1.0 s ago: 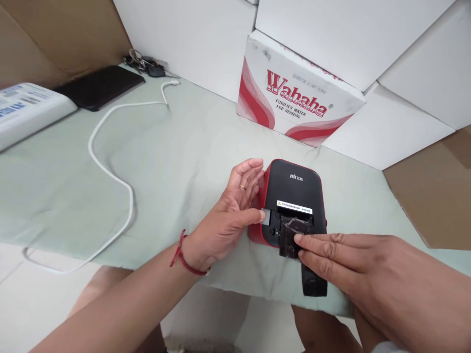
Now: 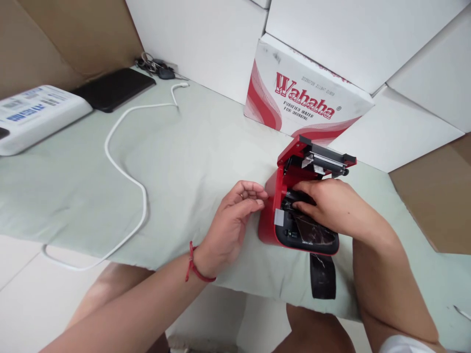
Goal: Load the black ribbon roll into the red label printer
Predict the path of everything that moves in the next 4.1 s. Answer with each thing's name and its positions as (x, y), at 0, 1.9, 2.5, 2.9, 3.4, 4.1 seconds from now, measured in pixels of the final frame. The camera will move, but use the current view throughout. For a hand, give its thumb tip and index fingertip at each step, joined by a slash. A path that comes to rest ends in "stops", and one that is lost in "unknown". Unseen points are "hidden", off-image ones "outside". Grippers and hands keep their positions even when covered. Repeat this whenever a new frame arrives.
black ribbon roll: (303, 214) (217, 216) stops
black ribbon roll: (322, 276) (329, 210) (307, 219) (303, 219) (322, 239) (322, 239)
left hand: (266, 202)/(262, 192) (269, 251)/(296, 249) (294, 249)/(309, 251) (299, 259)/(311, 257) (268, 231)/(305, 214) (278, 218)/(285, 185)
right hand: (300, 202)/(296, 198) (331, 211)/(321, 193) (300, 198)/(290, 197) (344, 160)/(345, 130) (344, 214)/(316, 222) (351, 237)/(306, 217)

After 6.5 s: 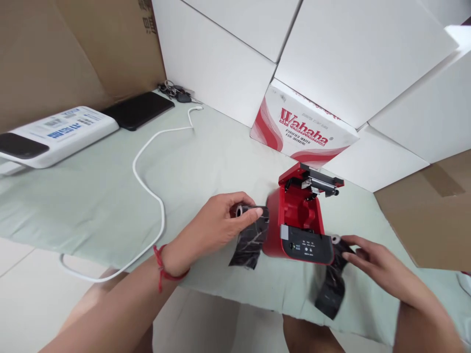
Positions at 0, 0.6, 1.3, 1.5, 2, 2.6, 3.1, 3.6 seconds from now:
black ribbon roll: (250, 230) (302, 269) (305, 224) (303, 225) (310, 235) (319, 232) stops
black ribbon roll: (336, 267) (326, 292) stops
left hand: (263, 208)/(256, 215) (325, 292)/(306, 239) (298, 262)/(311, 251) (305, 259)/(312, 253) (302, 264)/(316, 271) (290, 232)/(307, 208) (287, 224)/(293, 198) (282, 227)/(282, 188)
right hand: (344, 244)/(332, 240) (317, 285)/(303, 258) (302, 211)/(295, 204) (306, 215)/(295, 207) (337, 197)/(331, 180) (329, 242)/(318, 224) (328, 240)/(327, 218) (316, 252)/(334, 222)

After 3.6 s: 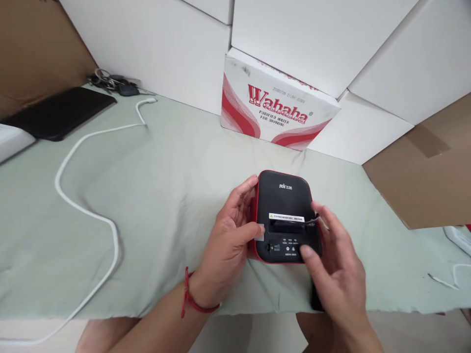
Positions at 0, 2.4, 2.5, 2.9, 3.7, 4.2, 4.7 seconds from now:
red and black label printer: (286, 216) (281, 207) stops
black ribbon roll: (300, 226) hidden hidden (189, 229) (185, 229) stops
black ribbon roll: (316, 297) (316, 297) (333, 269) (328, 268) (294, 228) (288, 232) (287, 236)
right hand: (306, 244)/(321, 208) (339, 224)/(331, 214) (321, 232)/(312, 220) (324, 241)/(315, 230) (286, 211)/(269, 200) (280, 209)/(273, 210) (377, 168)/(365, 154)

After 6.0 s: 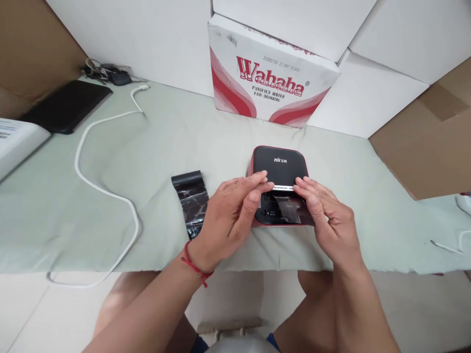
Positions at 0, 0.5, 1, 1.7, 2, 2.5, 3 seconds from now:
black ribbon roll: (191, 201) (191, 201) (191, 201) (191, 201) (191, 201) (191, 201) (205, 209)
black ribbon roll: (290, 208) (290, 208) (290, 208) (284, 206) (288, 203) (312, 205) (317, 234)
left hand: (258, 193)/(273, 177) (262, 203)/(242, 155) (259, 196)/(245, 162) (258, 190)/(248, 174) (230, 203)/(221, 202) (216, 201)/(215, 196) (193, 191)/(197, 176)
right hand: (307, 198)/(291, 187) (282, 243)/(280, 218) (287, 234)/(278, 219) (307, 211)/(291, 203) (286, 182)/(277, 181) (306, 189)/(300, 176) (319, 206)/(315, 197)

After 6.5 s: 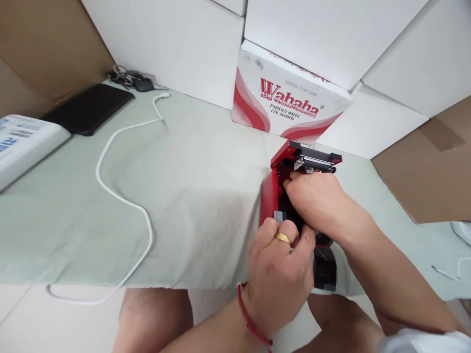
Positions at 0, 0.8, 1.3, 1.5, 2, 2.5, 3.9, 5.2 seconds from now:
red and black label printer: (293, 194) (293, 195) (295, 200) (296, 198) (296, 203) (295, 204) (295, 196) (295, 196)
black ribbon roll: (296, 218) (298, 213) (313, 234) (317, 238) (317, 238) (317, 238) (303, 213) (219, 275)
left hand: (299, 236)/(312, 234) (306, 246)/(320, 238) (311, 258)/(324, 254) (302, 251)/(316, 232) (280, 210)/(287, 198) (280, 210)/(260, 170) (187, 178)/(243, 156) (157, 176)/(209, 157)
right hand: (296, 192)/(289, 201) (338, 168)/(326, 165) (327, 208)/(314, 194) (321, 221)/(309, 204) (325, 219)/(308, 207) (335, 231)/(314, 224) (303, 201)/(293, 196) (334, 204)/(330, 202)

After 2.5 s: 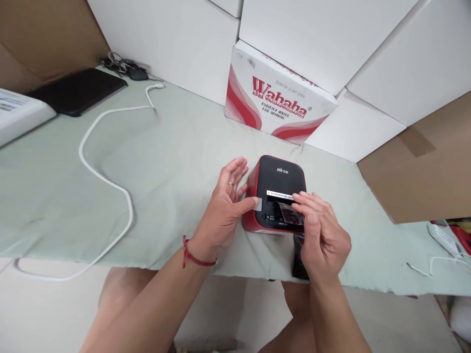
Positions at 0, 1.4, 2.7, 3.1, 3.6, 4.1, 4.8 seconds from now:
black ribbon roll: (290, 214) (284, 203) (194, 250) stops
black ribbon roll: (299, 260) (299, 260) (299, 260) (302, 247) (307, 248) (279, 203) (274, 209)
left hand: (261, 197)/(244, 160) (168, 156)/(226, 142) (140, 154)/(193, 140) (173, 161)/(207, 164) (183, 166)/(198, 171) (228, 186)/(234, 179) (270, 230)/(284, 226)
right hand: (309, 215)/(290, 209) (286, 193)/(277, 189) (315, 197)/(313, 197) (310, 204)/(300, 197) (318, 234)/(311, 227) (287, 186)/(276, 180) (303, 153)/(295, 150)

